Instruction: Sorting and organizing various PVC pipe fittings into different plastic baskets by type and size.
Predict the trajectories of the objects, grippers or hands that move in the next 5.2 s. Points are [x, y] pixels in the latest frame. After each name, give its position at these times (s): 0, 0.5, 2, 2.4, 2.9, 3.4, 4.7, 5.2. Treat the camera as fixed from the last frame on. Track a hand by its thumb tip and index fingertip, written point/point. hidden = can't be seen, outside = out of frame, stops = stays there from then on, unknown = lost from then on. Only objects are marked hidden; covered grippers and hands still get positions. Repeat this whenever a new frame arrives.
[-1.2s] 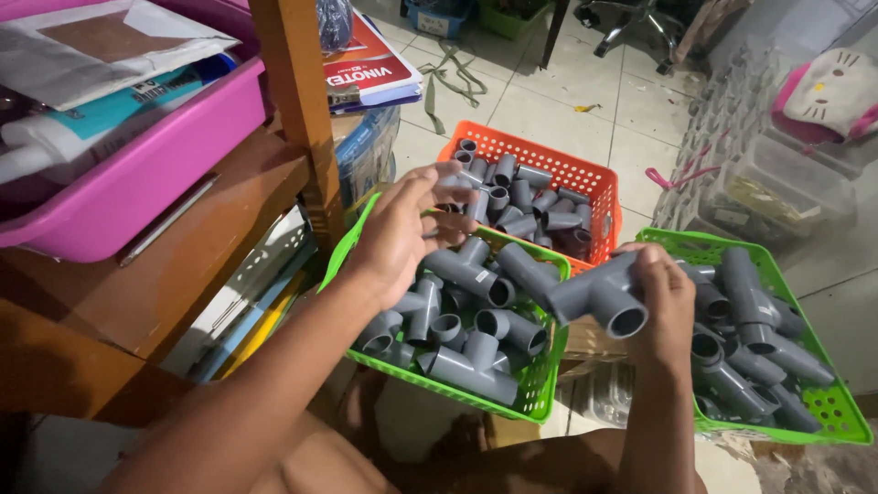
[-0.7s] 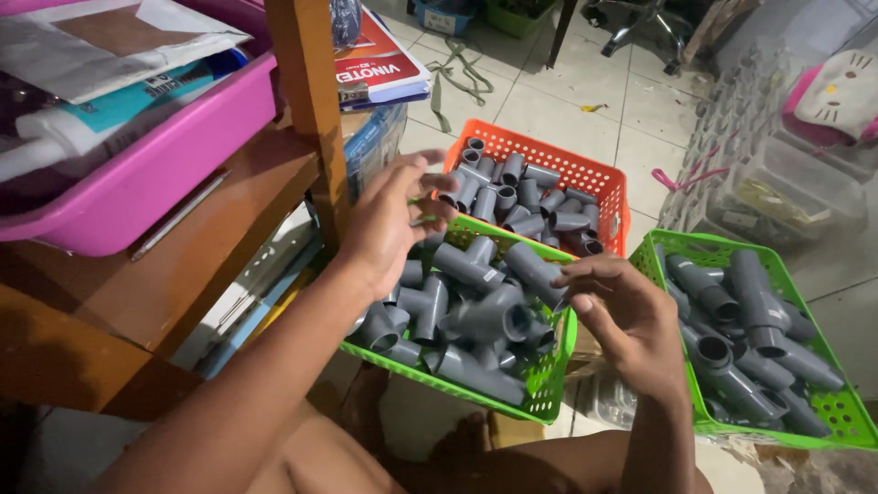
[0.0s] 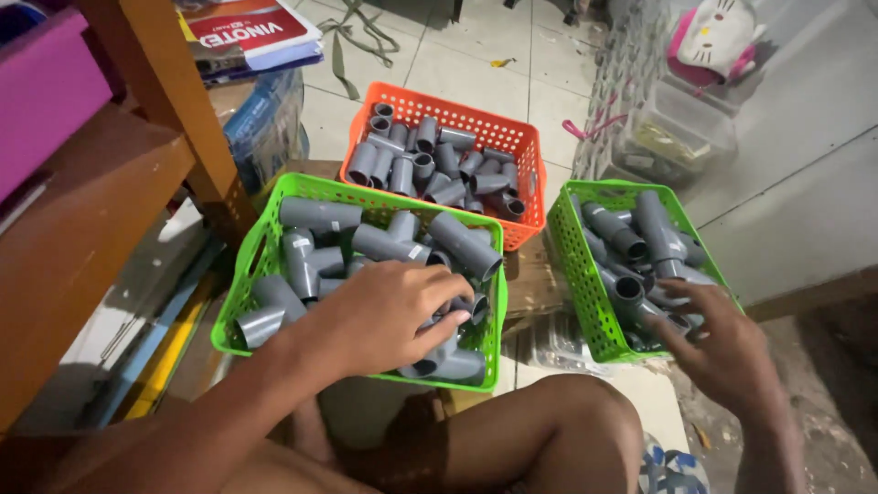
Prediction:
gray PVC tee fitting: [638, 307] [632, 297] [413, 243] [431, 243] [450, 288] [397, 215] [402, 328] [402, 328]
short gray PVC pipe piece: hidden hidden [519, 198] [470, 149] hidden hidden hidden hidden
short gray PVC pipe piece: hidden hidden [408, 178] [458, 197] [530, 170] [503, 154] stops
short gray PVC pipe piece: hidden hidden [414, 317] [396, 317] [412, 291] [427, 266] hidden hidden
left hand: [464, 317]/[462, 303] [458, 315]/[457, 299] [421, 205]/[434, 231] [444, 233]/[451, 233] [461, 268]/[452, 262] [379, 187]/[395, 196] [357, 225]/[365, 207] [412, 269]/[412, 245]
right hand: [650, 321]/[660, 286] [609, 304]/[622, 278] [536, 198]/[530, 179] [482, 227]/[477, 186] [551, 205]/[573, 164] [420, 280]/[422, 278] [575, 215]/[593, 176] [673, 237]/[704, 213]

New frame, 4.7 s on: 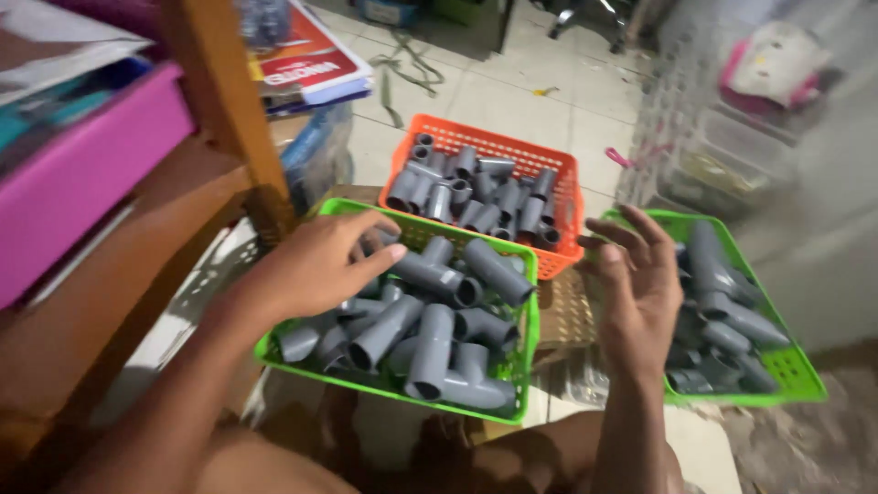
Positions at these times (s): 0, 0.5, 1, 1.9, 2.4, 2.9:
gray PVC tee fitting with pipe stubs: [709, 263] [709, 263] [706, 264] [538, 255] [402, 228] [380, 218]
short gray PVC pipe piece: hidden hidden hidden hidden [473, 275] [494, 216]
left hand: [392, 252]/[400, 235] [441, 298]/[443, 273] [447, 312]/[447, 291] [469, 266]/[484, 238] [400, 195]/[413, 218] [383, 185]/[402, 188]
right hand: [609, 251]/[630, 212] [720, 277]/[756, 253] [694, 290]/[726, 255] [564, 325]/[567, 236] [458, 292]/[474, 256] [535, 244]/[577, 206]

